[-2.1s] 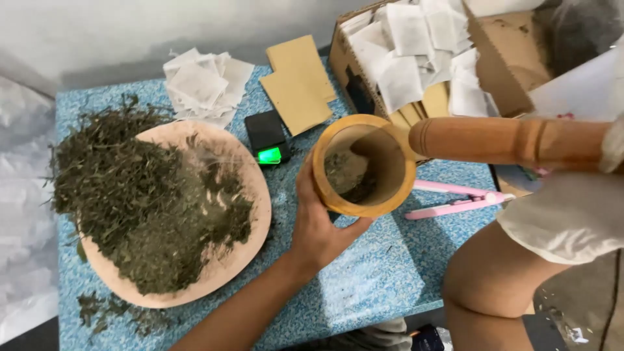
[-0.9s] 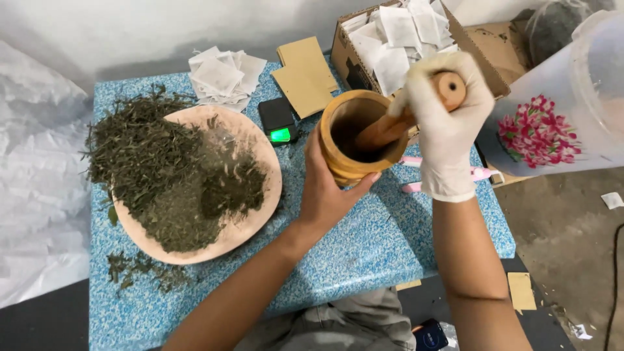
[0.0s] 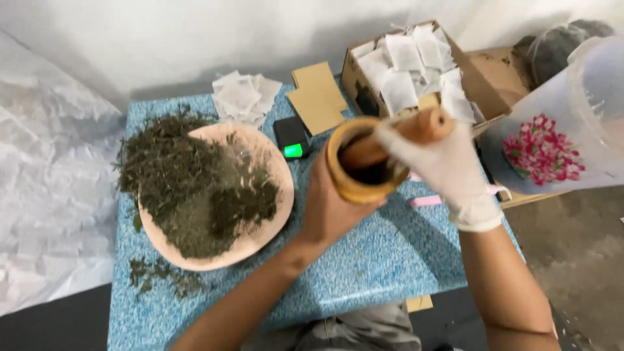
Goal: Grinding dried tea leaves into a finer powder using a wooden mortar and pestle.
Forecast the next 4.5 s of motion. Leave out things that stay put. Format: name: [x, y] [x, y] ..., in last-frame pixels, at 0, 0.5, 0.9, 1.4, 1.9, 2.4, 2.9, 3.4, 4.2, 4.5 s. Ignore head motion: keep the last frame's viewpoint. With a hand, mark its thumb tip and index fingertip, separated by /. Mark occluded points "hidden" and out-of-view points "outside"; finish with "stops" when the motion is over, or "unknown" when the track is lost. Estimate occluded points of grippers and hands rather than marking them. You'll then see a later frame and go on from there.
wooden mortar: [367, 162] [360, 190] [353, 152] [355, 145] [353, 145] [353, 145] [353, 147] [350, 146] [349, 158] [352, 159]
wooden pestle: [397, 137] [390, 182] [390, 142] [386, 115] [374, 126] [390, 127] [374, 113] [372, 128] [388, 142] [378, 138]
left hand: [394, 199]/[340, 132] [375, 225]/[333, 162] [371, 185]/[321, 135] [370, 179]/[320, 130] [371, 180]/[321, 129] [370, 178]/[326, 129] [368, 182]/[321, 133] [370, 176]/[325, 129] [380, 212]/[339, 116] [373, 210]/[336, 118]
right hand: [373, 139]/[391, 137] [374, 192]/[371, 180] [374, 138]/[380, 147] [363, 121]/[376, 125] [358, 136]/[351, 126] [365, 132]/[365, 127] [353, 123]/[368, 122] [356, 139]/[378, 142] [368, 150]/[362, 141] [361, 149]/[350, 137]

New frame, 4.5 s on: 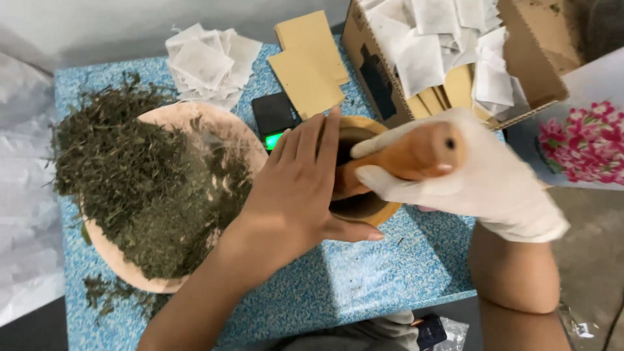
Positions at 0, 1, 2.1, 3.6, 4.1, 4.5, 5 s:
wooden pestle: [396, 164] [395, 162] [407, 157] [396, 173] [407, 160] [407, 160] [431, 171]
left hand: [379, 239]/[336, 114] [366, 244]/[331, 111] [405, 187]/[355, 121] [380, 240]/[332, 115] stops
right hand: [370, 181]/[355, 156] [360, 176]/[365, 146] [366, 173]/[373, 140] [363, 200]/[363, 149] [371, 169]/[380, 154] [376, 173]/[382, 142] [386, 173]/[389, 140]

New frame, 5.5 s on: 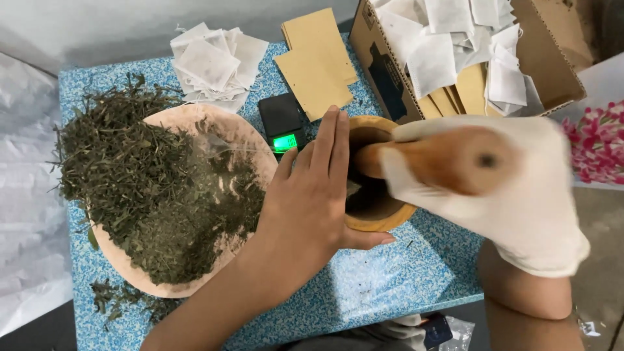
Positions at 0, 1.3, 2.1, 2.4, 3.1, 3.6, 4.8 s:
wooden pestle: [433, 162] [413, 177] [445, 177] [420, 163] [409, 168] [414, 195] [425, 160]
right hand: [381, 161]/[392, 138] [379, 197]/[385, 172] [397, 173]/[407, 175] [380, 159]/[399, 149] [374, 185]/[383, 152] [385, 229]/[383, 174] [384, 175]/[402, 136]

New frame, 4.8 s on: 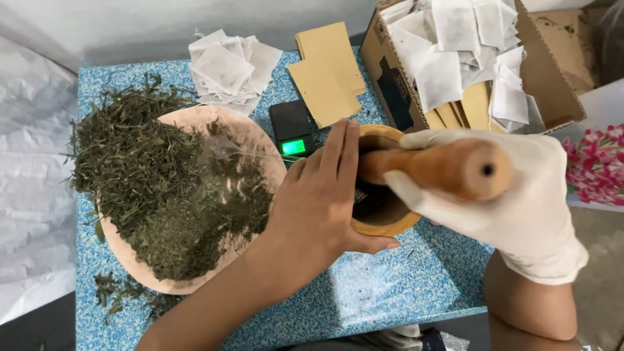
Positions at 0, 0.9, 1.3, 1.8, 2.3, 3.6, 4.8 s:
wooden pestle: [432, 169] [417, 180] [414, 172] [417, 168] [422, 159] [413, 177] [419, 176]
right hand: [391, 181]/[411, 145] [403, 196]/[405, 166] [396, 182]/[402, 167] [400, 160]/[428, 175] [389, 159]/[429, 169] [383, 178]/[421, 190] [395, 206]/[387, 157]

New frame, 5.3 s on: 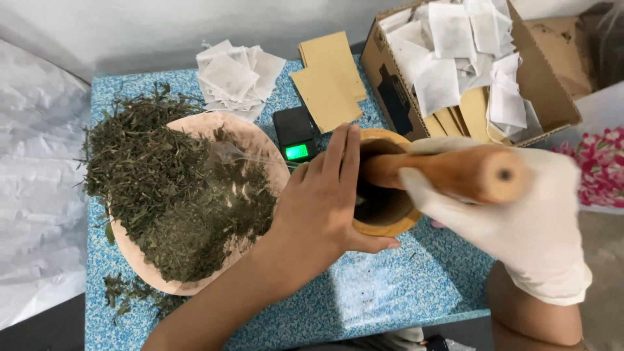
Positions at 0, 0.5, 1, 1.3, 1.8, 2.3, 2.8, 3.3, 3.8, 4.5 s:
wooden pestle: [441, 174] [428, 167] [404, 163] [402, 180] [390, 187] [392, 176] [426, 177] [428, 180] [426, 180] [418, 187]
right hand: [402, 176]/[414, 158] [403, 175]/[448, 168] [380, 178]/[415, 170] [372, 200]/[382, 172] [363, 204]/[374, 181] [373, 197]/[394, 168] [397, 198]/[429, 177] [390, 191]/[407, 176] [385, 190]/[400, 176] [380, 193]/[383, 177]

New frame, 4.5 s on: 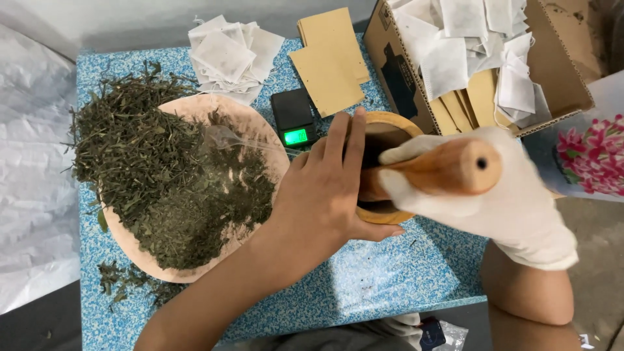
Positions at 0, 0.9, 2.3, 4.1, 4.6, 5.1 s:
wooden pestle: [428, 175] [434, 186] [440, 189] [428, 179] [442, 180] [434, 186]
left hand: [401, 237]/[361, 116] [403, 235]/[362, 112] [355, 214]/[358, 115] [368, 227]/[358, 116] stops
right hand: [387, 181]/[389, 164] [396, 204]/[392, 158] [404, 191]/[405, 169] [395, 160]/[399, 159] [419, 161]/[428, 161] [412, 184]/[425, 163]

